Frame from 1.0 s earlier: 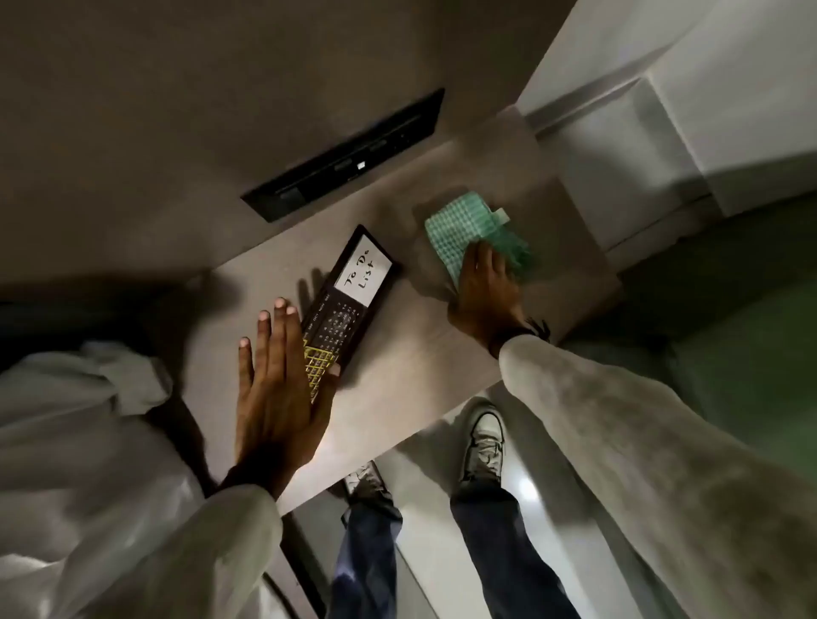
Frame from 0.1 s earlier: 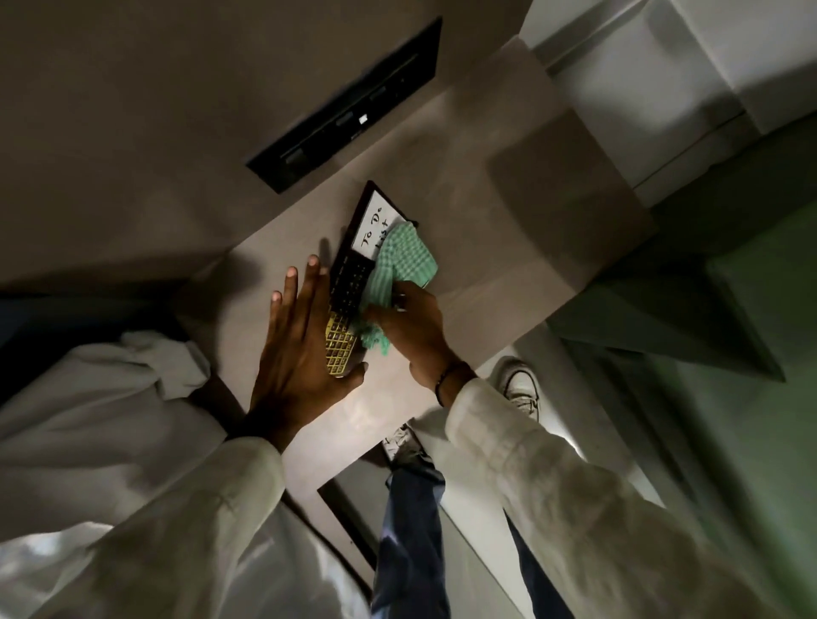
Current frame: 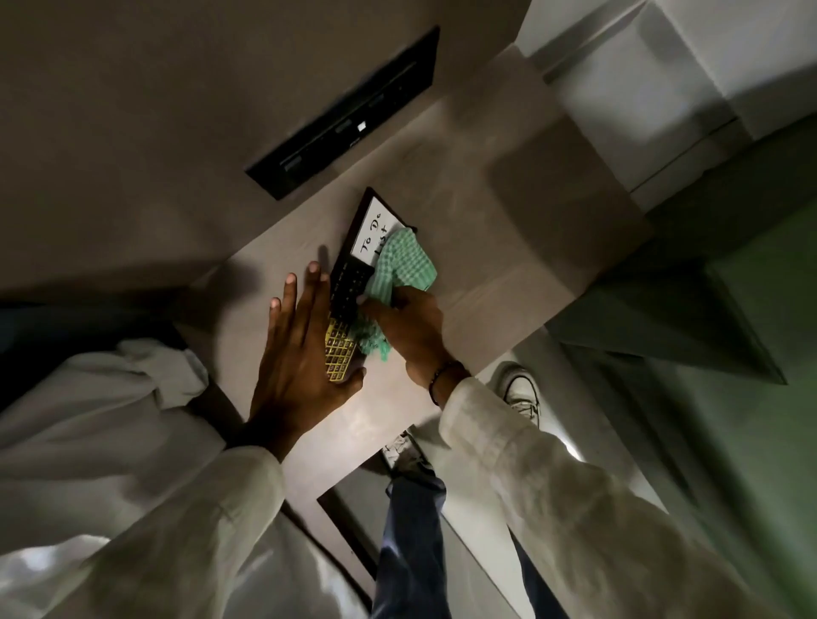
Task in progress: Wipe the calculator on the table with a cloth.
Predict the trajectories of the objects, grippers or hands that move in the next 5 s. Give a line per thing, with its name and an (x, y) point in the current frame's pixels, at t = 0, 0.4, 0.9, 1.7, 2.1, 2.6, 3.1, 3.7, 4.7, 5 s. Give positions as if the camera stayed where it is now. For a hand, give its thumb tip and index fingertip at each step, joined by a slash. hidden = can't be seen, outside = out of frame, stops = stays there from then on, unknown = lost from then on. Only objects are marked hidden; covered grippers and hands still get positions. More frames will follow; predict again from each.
green checkered cloth: (400, 271) (394, 271) (378, 260) (392, 253) (381, 246) (394, 248) (375, 243) (372, 238) (379, 256) (487, 179)
black calculator with yellow grid and to-do list panel: (356, 286) (358, 285) (350, 280) (352, 280) (347, 276) (352, 276) (344, 276) (343, 275) (344, 274) (359, 274)
left hand: (363, 358)/(315, 278) (365, 350)/(319, 281) (370, 356)/(317, 280) (374, 351)/(318, 279) (374, 351)/(316, 279) (374, 347)/(316, 277) (371, 348)/(316, 278) (373, 343)/(316, 278) (374, 336)/(315, 273) (373, 344)/(312, 269)
right hand: (365, 305)/(371, 307) (371, 308)/(371, 308) (360, 298)/(362, 299) (373, 286)/(374, 289) (359, 285)/(366, 282) (377, 282)/(378, 280) (357, 283)/(359, 277) (352, 278)/(356, 272) (363, 284)/(363, 274) (492, 217)/(493, 201)

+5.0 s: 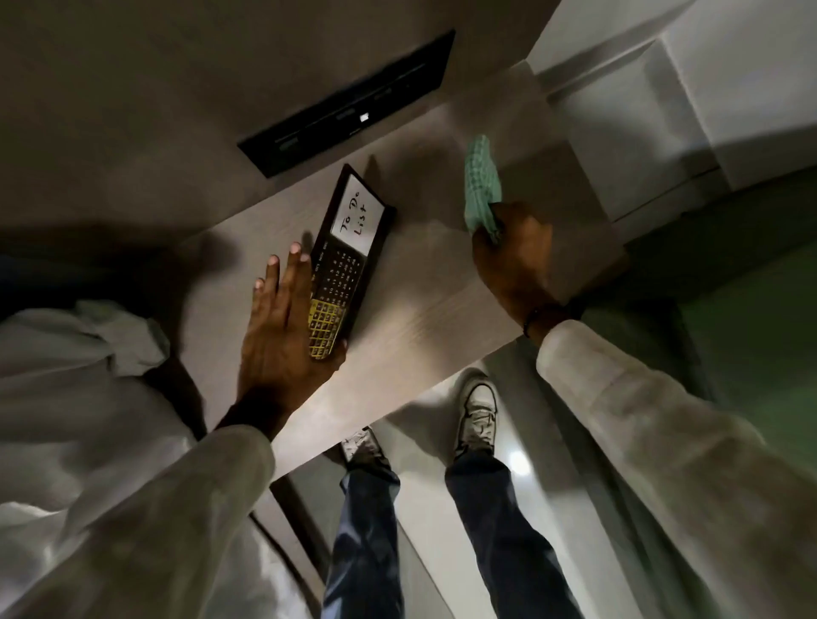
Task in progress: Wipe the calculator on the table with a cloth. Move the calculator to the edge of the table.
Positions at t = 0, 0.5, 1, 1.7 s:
green checkered cloth: (481, 189) (487, 206) stops
black calculator with yellow grid and to-do list panel: (342, 265) (335, 271) (328, 269) (298, 238)
left hand: (346, 337)/(295, 254) (332, 334)/(254, 288) (232, 297)/(274, 306) (173, 242)/(226, 246)
right hand: (482, 228)/(485, 212) (410, 192)/(411, 205) (377, 176)/(383, 204) (378, 184)/(372, 194)

